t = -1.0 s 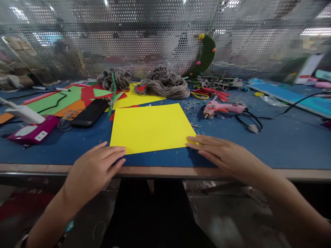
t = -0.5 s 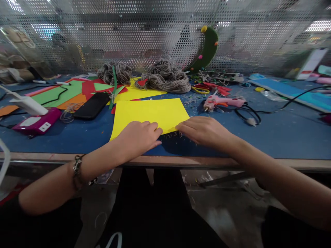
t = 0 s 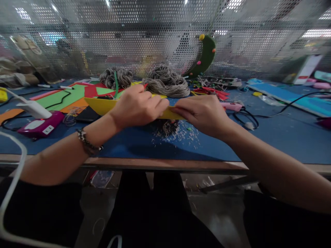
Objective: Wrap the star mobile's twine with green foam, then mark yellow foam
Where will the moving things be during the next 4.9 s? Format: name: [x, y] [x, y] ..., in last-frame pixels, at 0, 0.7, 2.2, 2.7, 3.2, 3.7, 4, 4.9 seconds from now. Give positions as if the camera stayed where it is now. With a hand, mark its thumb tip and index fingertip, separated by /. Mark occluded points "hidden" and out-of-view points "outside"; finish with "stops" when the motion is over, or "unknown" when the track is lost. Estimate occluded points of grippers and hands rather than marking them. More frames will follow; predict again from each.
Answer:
yellow sheet: [164, 113] [157, 104] [163, 97] [156, 92] [150, 100] [151, 109] [152, 96] outside
left hand: [162, 103]/[153, 106] [143, 103]/[137, 90] [139, 93]/[145, 94] [112, 95]/[117, 99] [94, 100]/[102, 113] [94, 120]/[108, 123] [103, 112]/[108, 106] [74, 16]/[82, 16]
right hand: [173, 109]/[179, 114] [180, 102]/[181, 108] [191, 92]/[193, 100] [205, 86]/[203, 96] [212, 95]/[212, 104] [208, 113]/[207, 106] [209, 97]/[204, 84] [204, 53]/[199, 50]

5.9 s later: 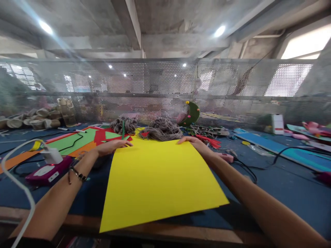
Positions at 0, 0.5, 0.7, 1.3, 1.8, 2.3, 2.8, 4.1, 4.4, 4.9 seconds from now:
yellow sheet: [159, 179] [153, 187] [157, 184] [148, 194] [152, 185] [150, 202] [150, 216] [169, 207] [160, 224] [156, 239]
right hand: [181, 144]/[180, 143] [188, 153]/[178, 150] [182, 165]/[181, 168] [163, 165]/[163, 171] [178, 153]/[177, 159] [176, 159]/[175, 163] [175, 169]/[175, 172] [192, 173]/[201, 185] [182, 179]/[190, 189] [181, 191]/[183, 197]

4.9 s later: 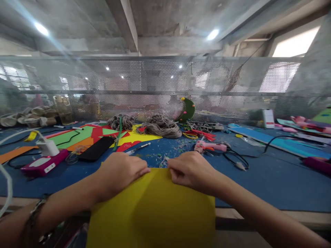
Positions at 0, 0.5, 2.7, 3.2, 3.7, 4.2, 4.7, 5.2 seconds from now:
yellow sheet: [153, 212] [133, 208] [151, 143] [167, 154] [186, 158] [198, 173] [198, 181] [193, 186]
yellow half sheet: hidden hidden hidden [141, 149] [115, 146] [123, 193] [114, 197] [116, 197]
left hand: [149, 170]/[137, 177] [133, 161]/[121, 167] [130, 106]/[151, 115] [141, 128]/[144, 130] [111, 122]/[114, 119] [138, 151]/[141, 150] [148, 150]/[150, 150] [149, 149]/[150, 149]
right hand: [176, 171]/[178, 176] [200, 166]/[201, 172] [148, 133]/[138, 138] [172, 120]/[156, 130] [194, 107]/[179, 119] [184, 131]/[182, 127] [190, 142]/[184, 137] [191, 145]/[189, 150]

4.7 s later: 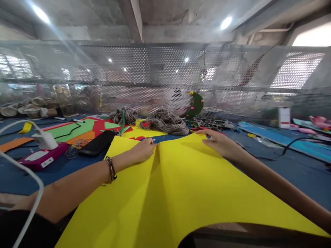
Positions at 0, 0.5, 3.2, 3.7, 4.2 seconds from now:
yellow sheet: [212, 186] [207, 191] hidden [216, 176] [202, 163]
yellow half sheet: [116, 196] [118, 197] [126, 198] [132, 178] hidden
left hand: [154, 147]/[156, 147] [154, 147]/[156, 146] [164, 169]/[161, 154] [171, 210]/[166, 164] unknown
right hand: [204, 141]/[195, 135] [205, 145]/[202, 150] unknown

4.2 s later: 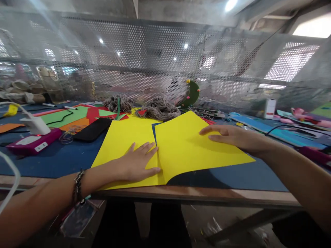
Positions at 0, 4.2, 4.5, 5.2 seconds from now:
yellow sheet: [194, 145] [197, 98] stops
right hand: [206, 134]/[200, 134] [216, 109]/[213, 110] [216, 111]/[213, 112] [215, 113]/[212, 113]

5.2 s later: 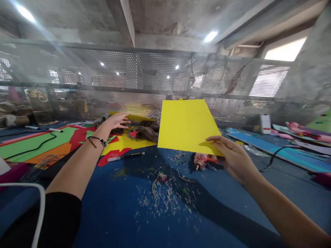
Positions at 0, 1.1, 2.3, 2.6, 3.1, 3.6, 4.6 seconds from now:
yellow sheet: [187, 126] [179, 138] [155, 196] [144, 173] stops
black marker pen: [126, 156] [126, 156] [128, 153] [136, 167] [147, 199] [159, 178] [152, 182]
left hand: [130, 115]/[130, 116] [119, 164]/[121, 161] [121, 163]/[124, 164] [123, 177]/[130, 175] [122, 219]/[137, 204] [140, 206]/[142, 215] [139, 201]/[134, 211]
right hand: [210, 141]/[207, 141] [208, 147]/[204, 147] [186, 185]/[186, 194] [156, 180]/[146, 159] [132, 192]/[120, 186] [154, 176]/[153, 183] [149, 175]/[145, 182]

